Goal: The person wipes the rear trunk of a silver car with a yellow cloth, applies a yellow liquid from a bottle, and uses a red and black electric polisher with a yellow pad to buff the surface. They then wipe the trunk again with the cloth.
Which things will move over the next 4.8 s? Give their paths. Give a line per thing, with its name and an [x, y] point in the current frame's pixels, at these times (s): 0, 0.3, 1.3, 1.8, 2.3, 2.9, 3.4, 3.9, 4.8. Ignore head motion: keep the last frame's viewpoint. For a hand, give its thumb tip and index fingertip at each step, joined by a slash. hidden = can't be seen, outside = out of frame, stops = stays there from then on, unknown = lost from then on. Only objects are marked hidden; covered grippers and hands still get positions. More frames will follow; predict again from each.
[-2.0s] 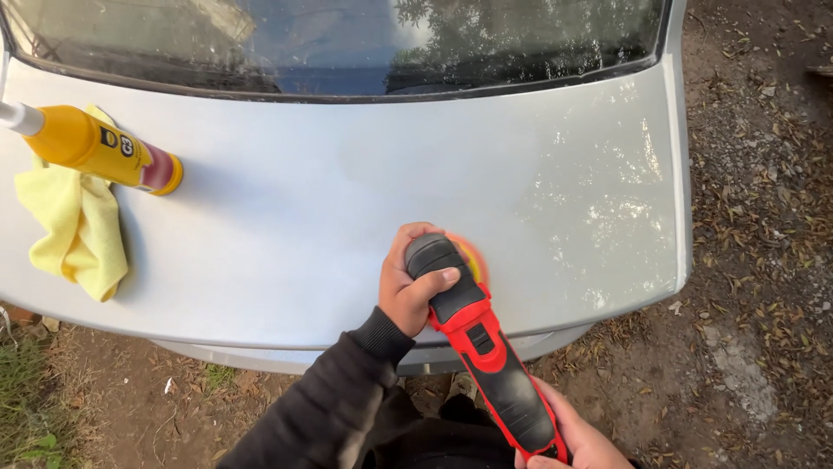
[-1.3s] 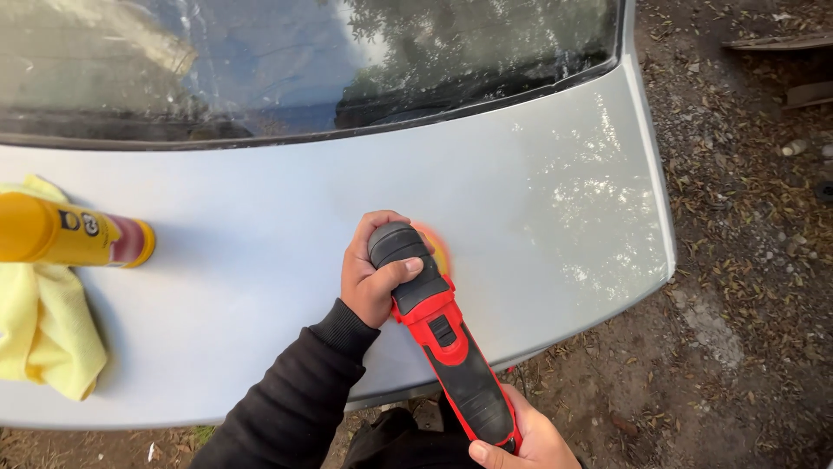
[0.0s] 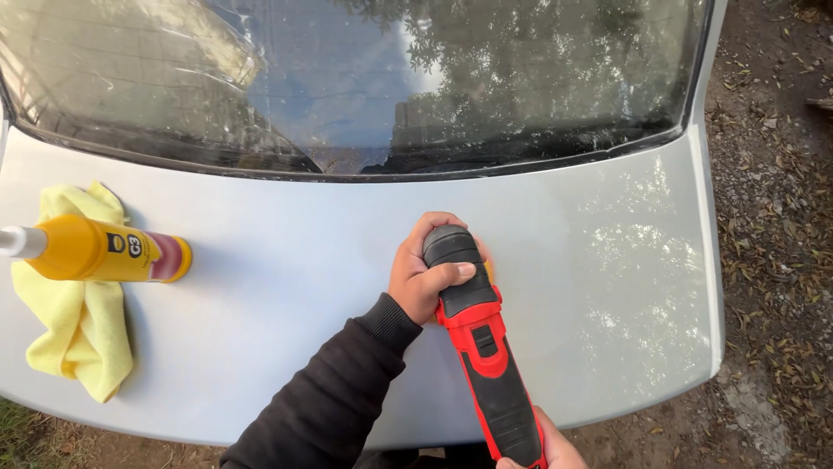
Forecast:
red and black electric polisher: [484, 340] [435, 321] [453, 269] [509, 264] [567, 272] [463, 264] [393, 262] [432, 268] [546, 297]
left hand: [465, 269]/[464, 232] [409, 249]/[410, 211] [444, 194]/[451, 161] [508, 187]/[514, 157] [584, 187]/[586, 162] [461, 181]/[469, 153] [379, 184]/[387, 152] [416, 194]/[424, 162] [559, 220]/[565, 191]
right hand: [501, 452]/[508, 394] [456, 438]/[466, 375] [454, 382]/[462, 336] [499, 378]/[503, 339] [541, 369]/[545, 332] [452, 377]/[466, 325] [391, 381]/[402, 326] [435, 386]/[443, 339] [526, 405]/[533, 356]

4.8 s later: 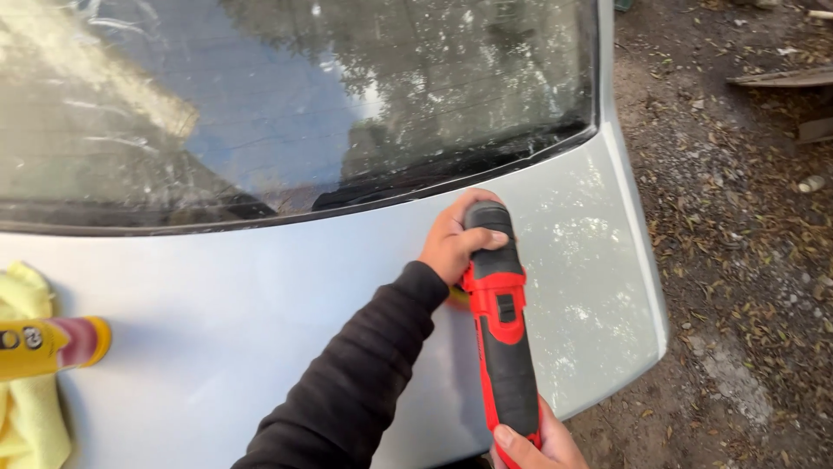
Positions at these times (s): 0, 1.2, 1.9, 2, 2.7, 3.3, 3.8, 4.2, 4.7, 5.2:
red and black electric polisher: [501, 314] [345, 388] [454, 388] [468, 386] [522, 393] [445, 433] [388, 456] [420, 457] [500, 448] [533, 456]
left hand: [497, 238]/[499, 209] [303, 320]/[312, 276] [430, 316]/[434, 277] [447, 315]/[449, 276] [515, 320]/[513, 285] [428, 363]/[433, 321] [351, 390]/[356, 339] [384, 393]/[384, 342] [474, 376]/[472, 331] [525, 391]/[523, 350]
right hand: [500, 426]/[503, 372] outside/[389, 442] outside/[472, 437] outside/[483, 436] outside/[519, 451] outside outside outside outside outside

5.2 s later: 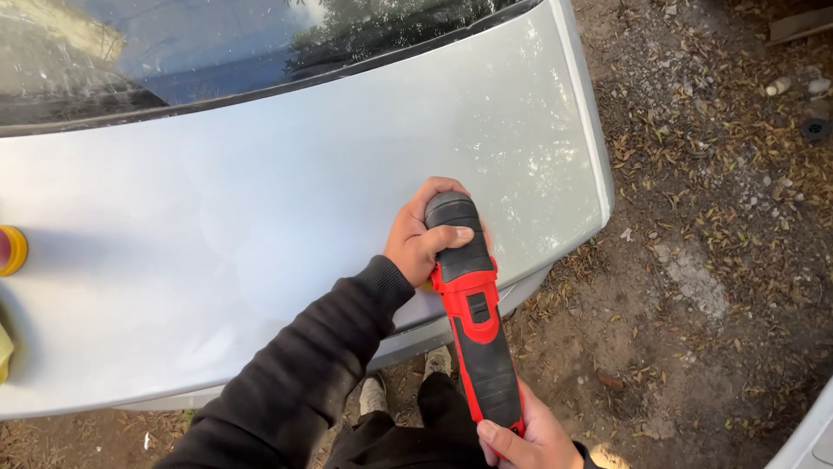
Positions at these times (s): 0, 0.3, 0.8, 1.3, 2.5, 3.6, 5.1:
red and black electric polisher: [476, 307] [443, 321] [362, 337] [301, 365] [405, 352] [392, 317] [451, 293]
left hand: [464, 235]/[465, 202] [422, 246]/[424, 209] [331, 264]/[336, 219] [259, 294]/[271, 244] [394, 273]/[403, 231] [366, 244]/[370, 203] [425, 215]/[426, 179]
right hand: [485, 429]/[479, 368] [456, 446]/[456, 376] [388, 463]/[388, 391] outside/[342, 425] outside/[409, 415] [417, 438]/[409, 379] [472, 403]/[475, 340]

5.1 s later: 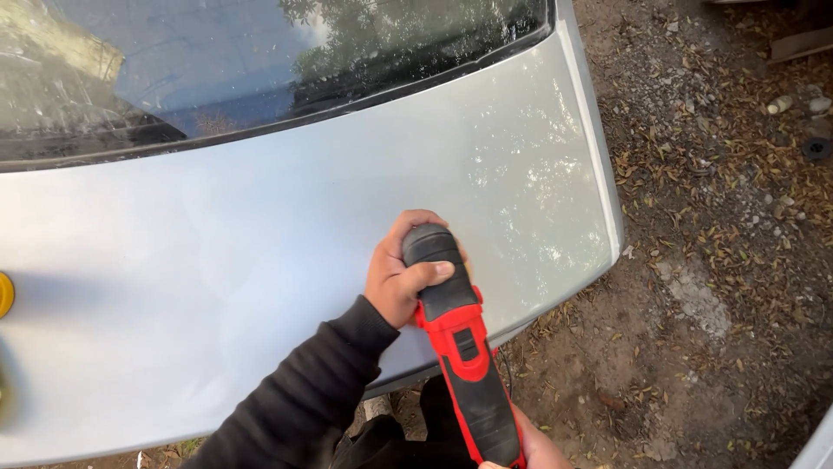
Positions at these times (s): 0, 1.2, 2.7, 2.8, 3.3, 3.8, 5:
red and black electric polisher: [465, 341] [465, 267] [373, 194] [366, 205] [413, 355] [399, 386] [311, 296]
left hand: [444, 268]/[445, 229] [440, 184]/[440, 152] [341, 105]/[347, 73] [332, 116]/[337, 82] [367, 285]/[369, 245] [357, 314]/[362, 272] [257, 221]/[268, 180]
right hand: [483, 456]/[485, 382] [486, 388]/[478, 364] [391, 311]/[392, 297] [390, 324]/[392, 310] outside/[440, 416] outside/[430, 414] [345, 434]/[353, 359]

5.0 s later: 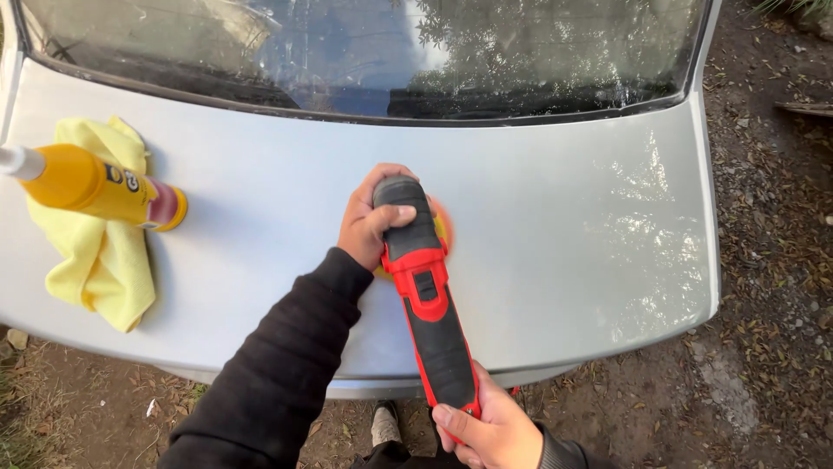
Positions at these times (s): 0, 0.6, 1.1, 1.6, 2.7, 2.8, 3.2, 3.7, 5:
red and black electric polisher: [427, 288] [448, 401] [569, 394] [605, 373] [513, 344] [540, 341] [612, 317] [510, 301] [595, 253]
left hand: [403, 214]/[412, 182] [426, 335]/[430, 292] [578, 327]/[576, 288] [618, 302]/[613, 265] [510, 269]/[510, 234] [543, 263]/[543, 229] [622, 238]/[617, 210] [503, 224]/[506, 194] [598, 171]/[597, 149]
right hand: [441, 417]/[440, 353] outside/[463, 454] outside/[560, 431] outside/[591, 440] [528, 455]/[516, 398] [552, 449]/[539, 393] [625, 422]/[598, 378] [531, 411]/[519, 358] [599, 349]/[579, 326]

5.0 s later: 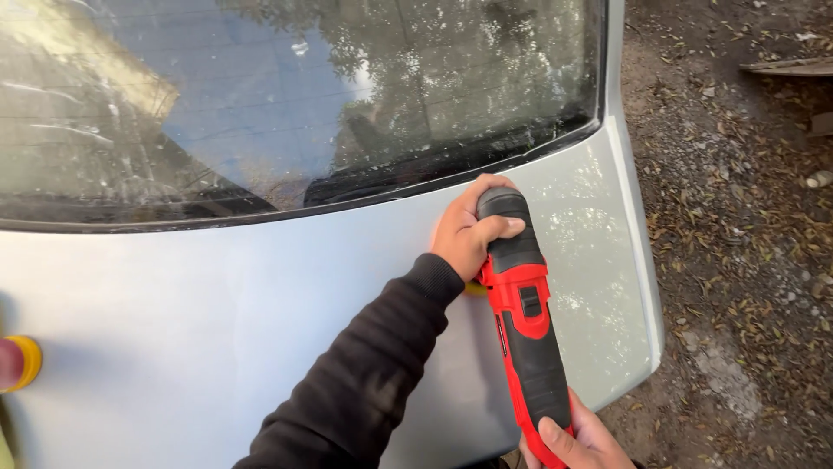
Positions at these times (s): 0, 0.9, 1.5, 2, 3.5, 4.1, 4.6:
red and black electric polisher: [526, 311] [290, 318] [438, 289] [495, 286] [458, 282] [528, 379] [555, 444]
left hand: [510, 226]/[510, 197] [243, 241]/[257, 199] [414, 203]/[420, 169] [487, 196]/[489, 172] [451, 192]/[462, 164] [509, 307]/[509, 272] [544, 387]/[543, 345]
right hand: [542, 421]/[527, 382] [334, 443]/[341, 383] [458, 401]/[447, 354] [510, 397]/[496, 353] [461, 393]/[449, 359] outside/[546, 436] outside/[556, 457]

